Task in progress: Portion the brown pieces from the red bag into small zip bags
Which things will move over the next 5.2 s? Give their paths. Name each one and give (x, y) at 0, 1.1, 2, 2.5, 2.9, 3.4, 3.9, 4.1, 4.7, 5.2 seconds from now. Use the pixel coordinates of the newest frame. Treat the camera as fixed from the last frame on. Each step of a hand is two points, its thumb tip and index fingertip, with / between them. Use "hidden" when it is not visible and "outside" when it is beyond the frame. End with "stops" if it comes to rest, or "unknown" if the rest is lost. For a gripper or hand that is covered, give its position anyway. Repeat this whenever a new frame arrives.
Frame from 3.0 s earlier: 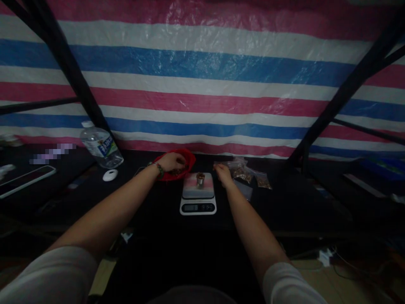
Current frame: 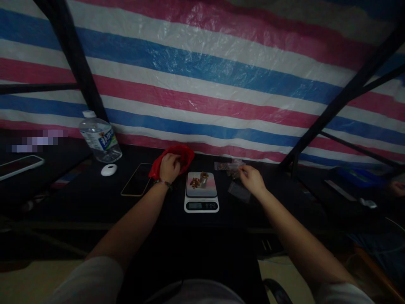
small clear cup: (204, 178) (204, 178) (204, 178) (204, 178) (204, 178) (204, 178) (204, 178) (204, 176) (204, 170) (200, 170)
small clear zip bag: (235, 171) (199, 155) (195, 170) (194, 169) (189, 166) (193, 170) (186, 165) (184, 166) (192, 171) (192, 173)
left hand: (177, 163)/(181, 158) (189, 165)/(190, 166) (193, 169)/(194, 172) (192, 171)/(190, 176) (193, 174)/(192, 177) (192, 177)/(196, 163) (188, 170)/(190, 159) (187, 170)/(188, 160) (195, 177)/(195, 165) (196, 178)/(197, 166)
right hand: (239, 170)/(236, 170) (194, 170)/(189, 163) (196, 168)/(192, 167) (200, 169)/(195, 168) (195, 172)/(188, 167) (192, 173)/(191, 168) (208, 165)/(207, 158) (205, 181)/(202, 165) (203, 174)/(201, 165) (201, 174)/(200, 167)

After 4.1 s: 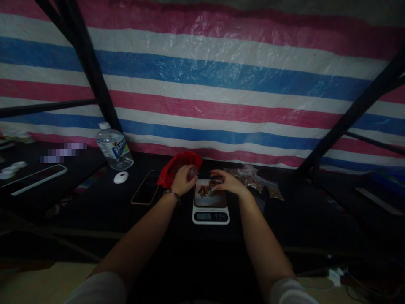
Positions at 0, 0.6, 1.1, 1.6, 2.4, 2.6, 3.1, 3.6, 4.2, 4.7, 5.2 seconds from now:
small clear cup: (213, 184) (213, 177) (209, 178) (206, 176) (226, 174) (226, 172) (224, 175) hidden hidden hidden hidden
small clear zip bag: (192, 173) (200, 179) (201, 181) (201, 181) (192, 171) (191, 171) (190, 172) (195, 178) (196, 179) (192, 175) (192, 175)
left hand: (196, 177)/(196, 167) (203, 185)/(204, 172) (205, 186)/(206, 173) (205, 184)/(205, 174) (198, 174)/(193, 164) (197, 175)/(192, 164) (196, 175)/(193, 164) (200, 182)/(200, 169) (200, 184)/(201, 170) (197, 179)/(195, 165) (197, 179)/(196, 166)
right hand: (214, 189)/(211, 172) (212, 182)/(209, 172) (209, 182)/(208, 175) (208, 181)/(207, 166) (225, 180)/(224, 171) (225, 176)/(219, 169) (202, 194)/(197, 193) (209, 187)/(204, 189) (198, 179)/(190, 173) (207, 172)/(202, 173) (201, 185)/(199, 186)

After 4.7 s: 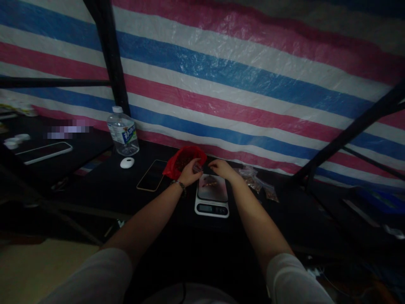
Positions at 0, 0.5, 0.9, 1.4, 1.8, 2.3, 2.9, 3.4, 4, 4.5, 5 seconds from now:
left hand: (202, 172)/(201, 160) (202, 173)/(202, 161) (202, 173)/(201, 160) (202, 174)/(202, 162) (204, 176)/(204, 164) stops
right hand: (212, 168)/(206, 167) (204, 179)/(203, 180) (208, 184)/(203, 185) (213, 185)/(208, 185) (212, 186)/(208, 184) (213, 182)/(210, 182) (202, 172)/(198, 171) (211, 179)/(209, 180) (213, 184)/(208, 184) (203, 171)/(199, 171) (213, 180)/(208, 181)

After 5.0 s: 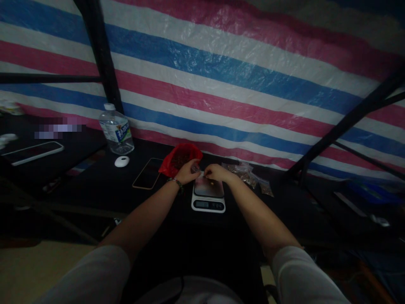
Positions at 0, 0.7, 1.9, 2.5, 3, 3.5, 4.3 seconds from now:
small clear zip bag: (195, 169) (195, 169) (197, 169) (199, 168) (205, 168) (208, 177) (208, 180)
left hand: (200, 173)/(200, 161) (200, 173)/(201, 162) (203, 174)/(203, 161) (204, 174)/(202, 160) (206, 174)/(205, 169) stops
right hand: (209, 177)/(204, 178) (212, 182)/(208, 183) (213, 180)/(211, 181) (203, 171)/(201, 172) (211, 165)/(210, 160) (212, 168)/(211, 168) (214, 168)/(213, 169)

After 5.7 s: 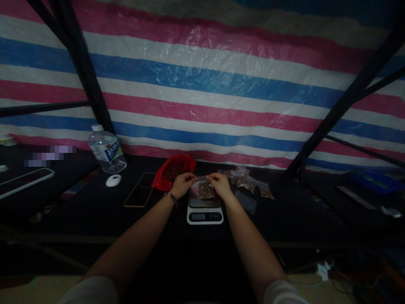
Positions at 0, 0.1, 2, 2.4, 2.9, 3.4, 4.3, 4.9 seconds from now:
small clear cup: hidden hidden (219, 175) (219, 175) (219, 175) (218, 174) (210, 175) (207, 177)
small clear zip bag: (204, 188) (204, 188) (247, 182) stops
left hand: (198, 179)/(197, 180) (198, 179)/(197, 180) (171, 169)/(166, 168) (170, 168)/(169, 169) (181, 172)/(181, 172) (188, 176)/(187, 175) (186, 172)/(182, 174) (187, 174)/(183, 176)
right hand: (207, 177)/(206, 179) (207, 177)/(207, 178) (215, 177)/(216, 172) (214, 176)/(215, 172) (215, 175)/(216, 170) (214, 176)/(216, 169) (207, 180)/(206, 169) (204, 181)/(203, 172)

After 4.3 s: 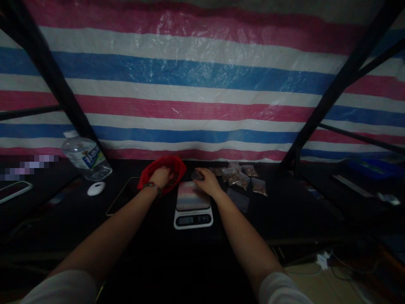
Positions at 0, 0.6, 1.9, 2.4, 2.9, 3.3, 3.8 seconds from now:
small clear cup: (197, 176) (194, 177) (167, 178) (169, 174) (176, 171) (173, 173) (173, 175)
right hand: (195, 180)/(194, 169) (192, 182)/(191, 172) (169, 182)/(166, 181) (168, 182)/(165, 178) (178, 174)/(177, 172) (178, 173)/(177, 174) (173, 178)/(173, 179)

